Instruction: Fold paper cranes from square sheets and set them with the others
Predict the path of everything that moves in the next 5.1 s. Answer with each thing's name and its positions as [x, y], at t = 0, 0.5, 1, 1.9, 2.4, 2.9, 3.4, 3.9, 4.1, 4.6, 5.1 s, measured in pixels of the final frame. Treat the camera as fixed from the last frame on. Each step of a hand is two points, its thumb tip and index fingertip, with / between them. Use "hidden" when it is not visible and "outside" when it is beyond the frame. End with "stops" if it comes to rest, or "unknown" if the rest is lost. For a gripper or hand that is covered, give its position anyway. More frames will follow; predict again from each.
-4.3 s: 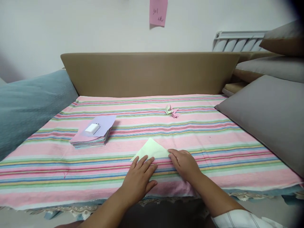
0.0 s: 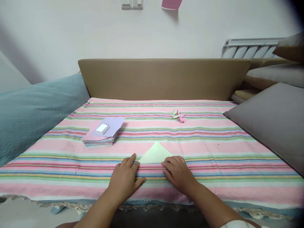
light green square paper sheet: [157, 154] [157, 153] [157, 154] [158, 154] [158, 154] [159, 159] [159, 164] [159, 164] [159, 164] [159, 159] [158, 158]
left hand: [143, 179]/[140, 165] [160, 187]/[161, 171] [155, 185]/[157, 171] [139, 163]/[139, 155] [140, 162]/[141, 158] [134, 165]/[142, 164] [140, 166]/[141, 159] [139, 170]/[143, 158] [140, 169]/[143, 160] [144, 168]/[144, 169] [157, 188]/[157, 178]
right hand: [165, 169]/[161, 166] [164, 168]/[162, 166] [167, 166]/[165, 165] [177, 161]/[176, 154] [177, 161]/[175, 157] [183, 162]/[175, 163] [179, 163]/[175, 161] [178, 163]/[173, 157] [178, 163]/[173, 158] [176, 161]/[173, 157] [173, 169]/[168, 172]

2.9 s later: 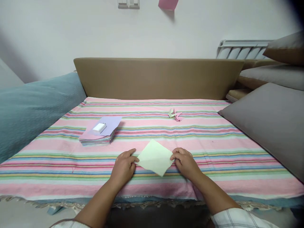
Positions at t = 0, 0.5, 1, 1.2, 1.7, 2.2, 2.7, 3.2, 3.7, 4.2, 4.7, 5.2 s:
light green square paper sheet: [155, 157] [155, 161] [155, 161] [155, 161] [155, 156] [154, 155] [156, 163] [155, 162] [155, 157] [154, 152] stops
left hand: [131, 163]/[138, 161] [137, 164]/[138, 157] [136, 168]/[140, 156] [136, 167]/[140, 158] [141, 165]/[141, 167] [153, 184]/[153, 174] [142, 169]/[148, 161] [140, 164]/[145, 161] [139, 161]/[141, 162] [139, 159]/[136, 162] [138, 157]/[134, 162] [140, 158]/[144, 155]
right hand: [178, 159]/[171, 160] [174, 160]/[171, 159] [174, 160]/[168, 155] [174, 160]/[169, 155] [171, 158]/[169, 155] [169, 166]/[164, 168] [174, 164]/[169, 168] [174, 161]/[167, 159] [173, 159]/[168, 159] [171, 157]/[170, 160] [170, 156]/[174, 162] [170, 156]/[174, 161]

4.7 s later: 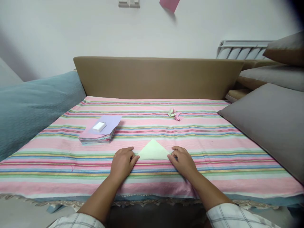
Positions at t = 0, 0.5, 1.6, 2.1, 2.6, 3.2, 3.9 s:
left hand: [138, 156]/[134, 161] [139, 157]/[144, 154] [157, 181]/[156, 159] stops
right hand: [170, 155]/[173, 161] [169, 155]/[173, 161] [169, 156]/[173, 159] [170, 155]/[172, 159] [168, 161]/[161, 155] [171, 163]/[163, 160] [179, 159]/[174, 162]

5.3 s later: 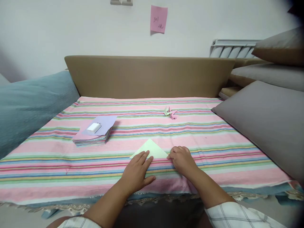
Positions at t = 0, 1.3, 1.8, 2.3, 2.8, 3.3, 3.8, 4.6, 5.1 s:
left hand: [154, 178]/[154, 158] [161, 182]/[159, 158] [153, 177]/[150, 159] [152, 175]/[149, 157] [144, 169]/[140, 160] [130, 167]/[126, 165] [142, 166]/[148, 159] [130, 162]/[127, 164] [148, 179]/[148, 167]
right hand: [172, 156]/[167, 160] [169, 161]/[162, 161] [165, 161]/[157, 159] [153, 165]/[149, 158] stops

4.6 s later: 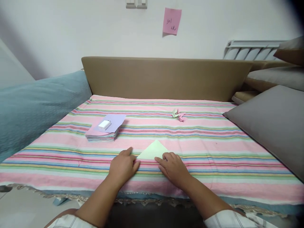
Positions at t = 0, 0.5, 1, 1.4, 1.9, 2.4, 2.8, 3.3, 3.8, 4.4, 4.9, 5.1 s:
light green square paper sheet: [155, 151] [157, 150] [157, 151] [158, 151] [157, 151] [158, 151] [158, 158] [158, 161] [158, 152] [162, 150] [158, 154] [157, 155]
left hand: [137, 160]/[135, 162] [155, 178]/[155, 167] [155, 177]/[155, 167] [141, 157]/[139, 161] [141, 157]/[141, 153] [141, 158]/[141, 156] [139, 163]/[141, 160] [139, 162]/[143, 155] [141, 157]/[143, 157] [144, 148]/[141, 152] [148, 148]/[143, 152] [148, 149]/[146, 152]
right hand: [160, 166]/[156, 159] [160, 166]/[157, 159] [172, 162]/[171, 163] [179, 160]/[182, 165] [175, 160]/[173, 156] [176, 160]/[176, 158] [181, 162]/[173, 161] [180, 167]/[170, 161] [176, 161]/[173, 160] [181, 147]/[180, 146] [162, 162]/[158, 155] [160, 163]/[157, 156]

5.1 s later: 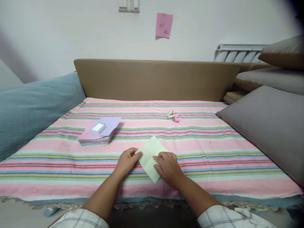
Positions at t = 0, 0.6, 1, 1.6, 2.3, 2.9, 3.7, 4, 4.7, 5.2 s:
light green square paper sheet: [152, 157] [153, 158] [154, 164] [157, 163] [158, 159] stops
left hand: [143, 152]/[141, 154] [147, 165]/[147, 166] [146, 171]/[149, 164] [142, 171]/[150, 167] [148, 167]/[150, 166] [150, 167]/[152, 167] [149, 168]/[153, 167] [149, 170]/[157, 165] [150, 168]/[157, 166] [147, 168]/[153, 159]
right hand: [155, 165]/[153, 158] [156, 165]/[153, 158] [157, 164]/[154, 158] [161, 164]/[158, 164] [163, 161]/[161, 162] [164, 161]/[162, 162] [162, 161]/[159, 161] [163, 161]/[161, 163] [160, 165]/[154, 159] [160, 165]/[154, 160]

